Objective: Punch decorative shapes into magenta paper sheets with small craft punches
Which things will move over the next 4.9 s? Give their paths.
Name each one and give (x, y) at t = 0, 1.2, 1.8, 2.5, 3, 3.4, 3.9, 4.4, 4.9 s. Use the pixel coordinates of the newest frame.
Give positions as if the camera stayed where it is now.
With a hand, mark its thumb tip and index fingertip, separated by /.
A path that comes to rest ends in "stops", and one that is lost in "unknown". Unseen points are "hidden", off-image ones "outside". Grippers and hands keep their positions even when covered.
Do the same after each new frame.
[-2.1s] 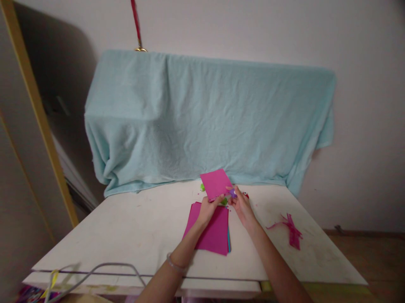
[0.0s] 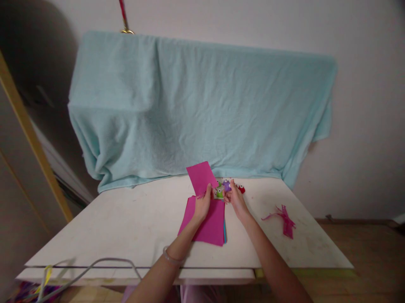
magenta paper sheet with punched edge: (202, 178) (207, 177) stops
purple craft punch: (227, 187) (219, 193) stops
left hand: (211, 186)/(214, 195) (213, 187)/(217, 193) (213, 187)/(218, 193) (216, 188)/(220, 197) (216, 189)/(220, 198) (214, 188)/(220, 201) stops
right hand: (233, 181)/(226, 191) (222, 187)/(220, 195) stops

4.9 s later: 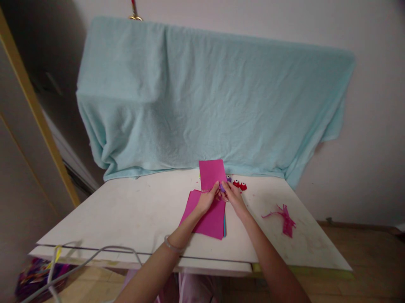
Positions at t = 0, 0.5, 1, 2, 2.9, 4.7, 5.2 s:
purple craft punch: (222, 188) (223, 188) (223, 188) (223, 189) (226, 189) (230, 186) (230, 184)
right hand: (224, 182)/(222, 190) (224, 182)/(222, 189) (224, 183)/(222, 190) (224, 183)/(222, 189) (227, 181)/(226, 191) (233, 179)/(231, 188) (234, 179)/(232, 184)

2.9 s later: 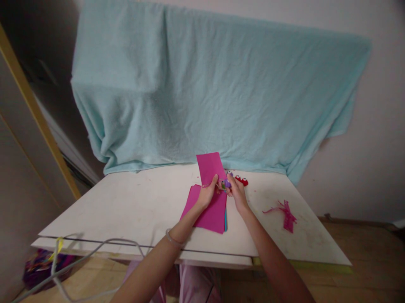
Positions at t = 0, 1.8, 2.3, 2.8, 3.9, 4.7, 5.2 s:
purple craft punch: (228, 184) (232, 181) (232, 179) stops
right hand: (229, 176)/(228, 186) (235, 175)/(233, 184) (236, 174)/(234, 179) (237, 174)/(234, 175) stops

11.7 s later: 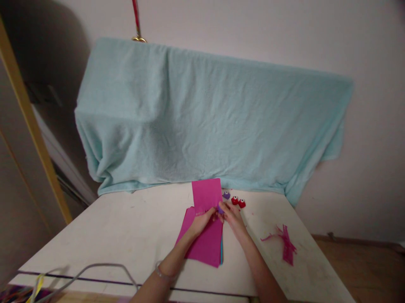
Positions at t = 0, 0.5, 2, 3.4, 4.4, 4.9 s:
purple craft punch: (221, 210) (221, 210) (221, 210) (225, 204) (223, 213) (209, 219)
left hand: (213, 207)/(217, 218) (213, 207)/(216, 217) (214, 208)/(216, 219) (210, 201)/(215, 216) (210, 201)/(211, 203) unknown
right hand: (221, 203)/(218, 209) (221, 203)/(219, 208) (221, 204)/(218, 210) (229, 199)/(225, 206) (222, 206)/(225, 208) (206, 220)/(208, 218)

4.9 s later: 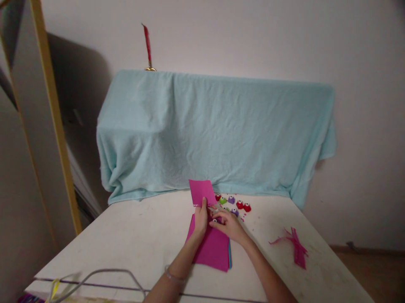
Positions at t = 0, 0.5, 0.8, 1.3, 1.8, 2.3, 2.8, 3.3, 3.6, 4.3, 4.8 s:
red craft punch: (240, 205) (240, 205) (240, 205) (240, 205) (240, 206) (231, 201) stops
right hand: (212, 223)/(213, 221) (235, 206)/(234, 202) (246, 201)/(246, 194) (239, 206)/(244, 199) (238, 205)/(240, 202) (231, 206)/(231, 199) (230, 207)/(230, 199) (229, 208)/(228, 200) (228, 208)/(228, 200) (230, 205)/(230, 200) (230, 206)/(231, 201)

